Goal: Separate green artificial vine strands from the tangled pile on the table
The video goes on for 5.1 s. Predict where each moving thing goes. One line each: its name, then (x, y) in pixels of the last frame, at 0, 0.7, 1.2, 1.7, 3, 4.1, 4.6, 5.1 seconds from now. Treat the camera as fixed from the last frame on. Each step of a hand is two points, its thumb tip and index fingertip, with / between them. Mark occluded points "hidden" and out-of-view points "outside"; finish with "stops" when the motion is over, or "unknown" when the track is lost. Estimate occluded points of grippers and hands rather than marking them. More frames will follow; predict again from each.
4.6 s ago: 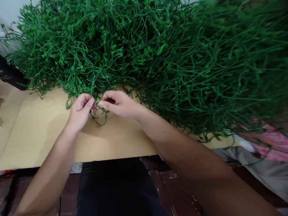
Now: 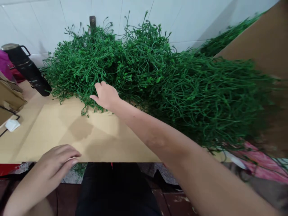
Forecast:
bunch of green vine sprigs: hidden hidden hidden hidden hidden (108, 112) (83, 129) (65, 133)
left hand: (74, 163)/(79, 159) (102, 105)/(100, 105) (96, 102)/(93, 105) (93, 103)/(87, 97) (97, 109)/(86, 100) (122, 94)/(119, 98) (87, 123)/(86, 130) (71, 122)/(70, 129)
right hand: (93, 96)/(97, 89) (103, 120)/(106, 125) (115, 137)/(117, 143) unknown

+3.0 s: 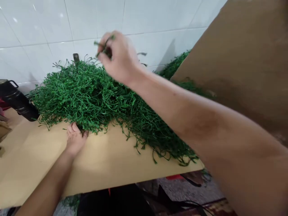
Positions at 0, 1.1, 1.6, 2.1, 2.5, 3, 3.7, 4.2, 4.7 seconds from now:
bunch of green vine sprigs: hidden (93, 137) (69, 158) (50, 166) (96, 142) (106, 139) (93, 133) (96, 130) (98, 130)
green budded vine sprig: hidden hidden hidden hidden hidden hidden (61, 140) (57, 146) (57, 146)
left hand: (87, 130)/(75, 122) (103, 119)/(102, 123) (73, 151)/(73, 158) (57, 152)/(56, 160) (99, 125)/(98, 121) (105, 126)/(106, 125) (93, 123)/(92, 122) (94, 125)/(95, 121) (94, 126)/(95, 125)

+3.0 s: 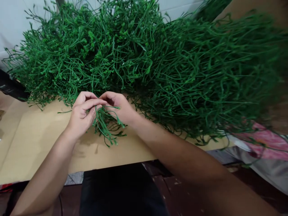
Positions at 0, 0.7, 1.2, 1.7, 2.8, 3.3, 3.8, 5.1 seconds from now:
bunch of green vine sprigs: (104, 120) (88, 113) (91, 109) (93, 109) (95, 110) (93, 109) (90, 106) (81, 105)
green budded vine sprig: hidden (50, 123) (42, 132) stops
left hand: (101, 104)/(104, 102) (86, 101)/(86, 99) (88, 103)/(89, 98) (88, 104)/(90, 103) (95, 105)/(95, 109) (88, 102)/(89, 106) (85, 101)/(87, 101) (74, 95)/(75, 106)
right hand: (97, 103)/(99, 104) (102, 97)/(102, 102) (94, 109)/(99, 108) (98, 105)/(100, 107) (99, 119)/(108, 124) (132, 110)/(147, 124) (103, 102)/(109, 91) unknown

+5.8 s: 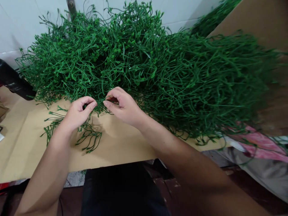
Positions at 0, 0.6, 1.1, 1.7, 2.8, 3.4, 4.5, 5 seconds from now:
bunch of green vine sprigs: (97, 108) (99, 112) (89, 102) (96, 106) (103, 105) (78, 93) (100, 109) (81, 102)
left hand: (96, 103)/(96, 106) (99, 97)/(99, 104) (79, 89)/(80, 97) (97, 96)/(95, 102) (104, 102)/(102, 108) (69, 87)/(73, 94) (101, 100)/(99, 107) (74, 89)/(74, 96)
right hand: (104, 104)/(107, 105) (106, 112)/(111, 122) (112, 109)/(114, 112) (100, 110)/(100, 102) (102, 105)/(104, 112) (98, 164)/(110, 169) (100, 109)/(109, 113) (121, 123)/(127, 131)

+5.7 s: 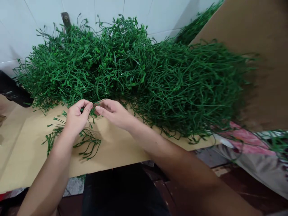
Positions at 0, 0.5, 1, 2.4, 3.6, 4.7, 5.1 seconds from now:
bunch of green vine sprigs: (93, 111) (91, 118) (92, 117) (91, 116) (100, 120) (94, 122) (105, 114)
left hand: (92, 104)/(91, 109) (97, 110)/(97, 113) (93, 108)/(93, 113) (94, 99)/(93, 104) (104, 107)/(100, 115) (94, 107)/(92, 115) (103, 102)/(98, 109)
right hand: (94, 107)/(95, 108) (103, 95)/(106, 109) (106, 97)/(106, 108) (159, 49)/(151, 61) (95, 105)/(108, 110) (118, 82)/(124, 94) (100, 108)/(106, 112)

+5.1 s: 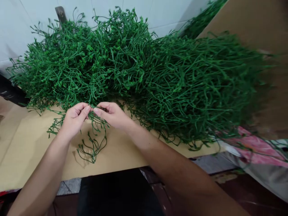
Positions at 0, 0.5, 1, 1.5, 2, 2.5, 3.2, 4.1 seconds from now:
bunch of green vine sprigs: (96, 118) (94, 121) (93, 123) (92, 126) (82, 132) (87, 120) (93, 123) (95, 124)
left hand: (94, 106)/(90, 113) (95, 107)/(90, 117) (95, 107)/(88, 118) (95, 110)/(92, 119) (83, 108)/(82, 121) (88, 105)/(84, 109) (93, 110)/(91, 116) (94, 114)/(89, 123)
right hand: (88, 112)/(98, 116) (93, 108)/(98, 117) (89, 114)/(97, 118) (89, 109)/(96, 116) (97, 97)/(106, 113) (78, 121)/(92, 117) (87, 108)/(96, 114) outside/(210, 1)

